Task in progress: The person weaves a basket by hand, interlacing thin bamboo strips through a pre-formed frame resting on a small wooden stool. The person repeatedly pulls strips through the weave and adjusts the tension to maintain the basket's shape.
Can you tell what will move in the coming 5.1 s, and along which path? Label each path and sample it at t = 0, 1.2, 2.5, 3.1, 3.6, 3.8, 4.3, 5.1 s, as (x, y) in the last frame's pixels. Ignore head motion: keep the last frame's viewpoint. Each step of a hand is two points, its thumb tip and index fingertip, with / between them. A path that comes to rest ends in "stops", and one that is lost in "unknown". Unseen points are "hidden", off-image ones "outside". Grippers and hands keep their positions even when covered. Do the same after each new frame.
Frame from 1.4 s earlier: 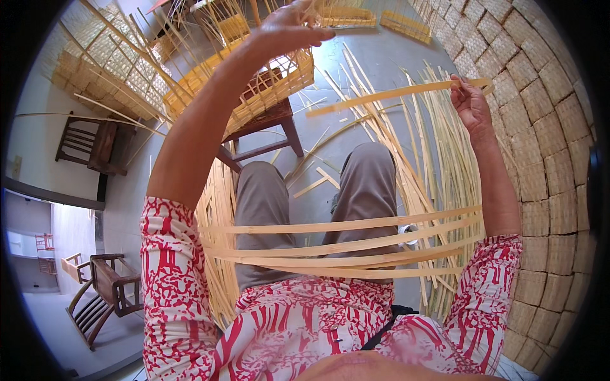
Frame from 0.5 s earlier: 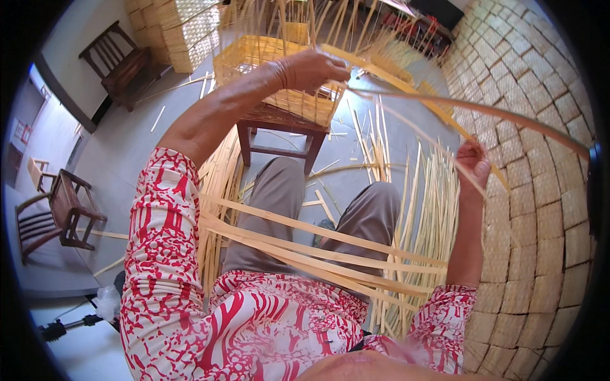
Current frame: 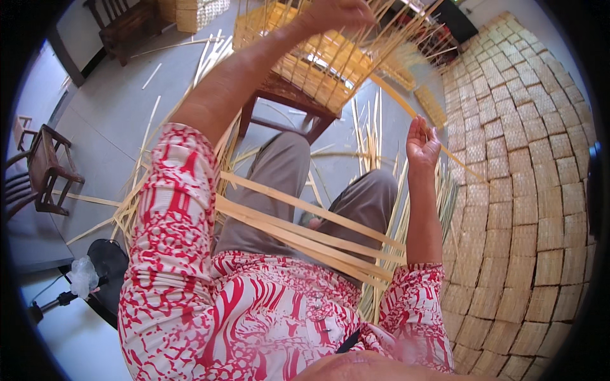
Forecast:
partly woven bamboo basket: (310, 57) (318, 77) (338, 107) (348, 124) (337, 75) (334, 63) (336, 49) (335, 49)
long flat bamboo strip: (405, 105) (364, 96) (402, 135) (399, 116) (397, 101) (367, 83) (383, 110) (394, 162)
left hand: (364, 22)/(363, 18) (287, 51)/(289, 49) (336, 102)/(338, 97) (332, 115)/(342, 111) (329, 92)/(329, 86) (314, 81)/(313, 81) stops
right hand: (433, 125)/(424, 118) (369, 100)/(373, 95) (352, 108)/(349, 106) (353, 118)/(372, 120) (340, 86)/(344, 87) (355, 87)/(354, 84) (379, 78)/(372, 72) (372, 72)/(361, 63)

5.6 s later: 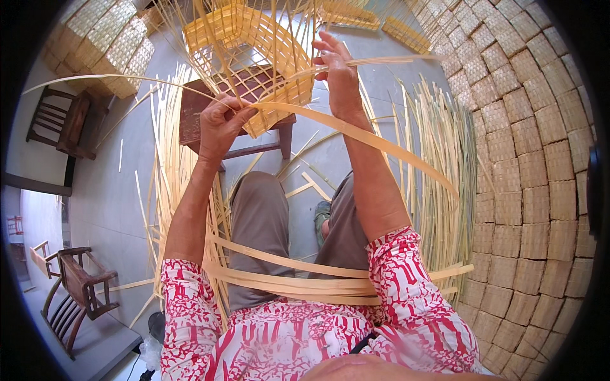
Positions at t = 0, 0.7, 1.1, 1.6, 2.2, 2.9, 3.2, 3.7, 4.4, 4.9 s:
partly woven bamboo basket: (250, 62) (258, 66) (252, 84) (250, 97) (249, 82) (254, 98) (256, 123) (261, 148) (262, 137) (253, 71)
long flat bamboo strip: (367, 138) (330, 64) (310, 77) (300, 95) (295, 100) (341, 122) (340, 118) hidden hidden (322, 77)
left hand: (254, 109)/(250, 106) (255, 98)/(250, 98) (216, 103)/(214, 103) (213, 107)/(210, 92) (219, 118)/(201, 98) (261, 115)/(263, 109) (254, 125)/(257, 117) (244, 151)/(253, 145) (244, 152)/(244, 139) (229, 112)/(226, 112)
right hand: (326, 51)/(318, 37) (363, 64)/(352, 64) (307, 84)/(317, 63) (309, 97)/(309, 96) (295, 104)/(297, 106) (275, 117)/(273, 115) (274, 126)/(270, 119) (266, 140)/(283, 133) (257, 137)/(266, 129) (274, 101)/(269, 92)

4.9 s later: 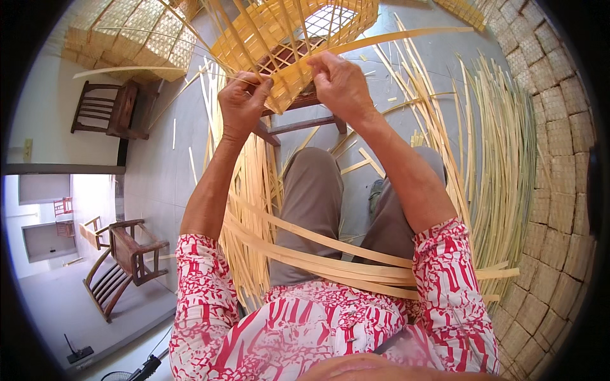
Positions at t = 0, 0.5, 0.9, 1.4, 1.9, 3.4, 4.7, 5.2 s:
partly woven bamboo basket: (291, 40) (296, 33) (290, 31) (297, 32) (290, 36) (261, 74) (268, 44) (270, 44)
long flat bamboo strip: (367, 42) (375, 60) (408, 156) (387, 132) (370, 35) (363, 50) (398, 62) (374, 121)
left hand: (270, 83)/(267, 83) (287, 80)/(279, 81) (289, 80)/(282, 76) (284, 78)/(278, 76) (281, 73)/(278, 71) (242, 80)/(238, 77) (285, 73)/(282, 69) (286, 68)/(282, 63)
right hand: (316, 69)/(310, 60) (342, 41)/(332, 40) (307, 55)/(304, 60) (349, 30)/(345, 31) (321, 45)/(339, 33) (341, 50)/(338, 48) (320, 46)/(311, 35) (306, 47)/(303, 48)

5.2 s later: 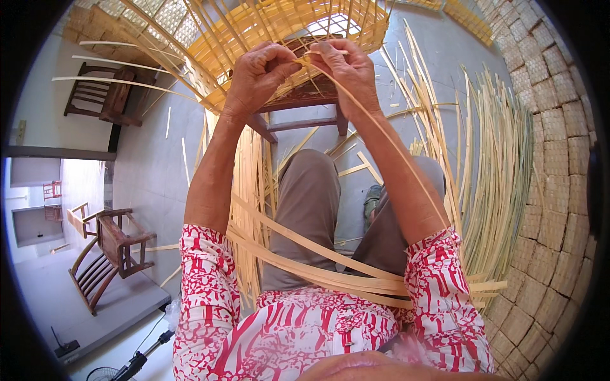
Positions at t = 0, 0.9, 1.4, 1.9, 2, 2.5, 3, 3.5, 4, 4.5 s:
partly woven bamboo basket: (284, 40) (273, 63) (265, 59) (256, 62) (255, 62) (258, 65) (263, 57) (269, 56) (258, 53) (255, 50)
long flat bamboo strip: (381, 129) (358, 67) (364, 72) (396, 148) (403, 167) (410, 56) (404, 61) (426, 69) (427, 58) (410, 146)
left hand: (298, 66)/(294, 60) (246, 103)/(247, 84) (305, 77)/(302, 75) (303, 73)/(297, 68) (305, 73)/(298, 68) (304, 64)/(302, 59) (300, 70)/(291, 69) (295, 85)/(286, 70) (332, 60)/(326, 58) (336, 55)/(330, 50)
right hand: (322, 47)/(317, 48) (351, 59)/(349, 60) (364, 67)/(365, 64) (307, 66)/(308, 56) (307, 65)/(311, 58) (318, 75)/(318, 60) (390, 54)/(382, 57) (395, 51)/(392, 49) (394, 57)/(390, 48) (334, 47)/(335, 40)

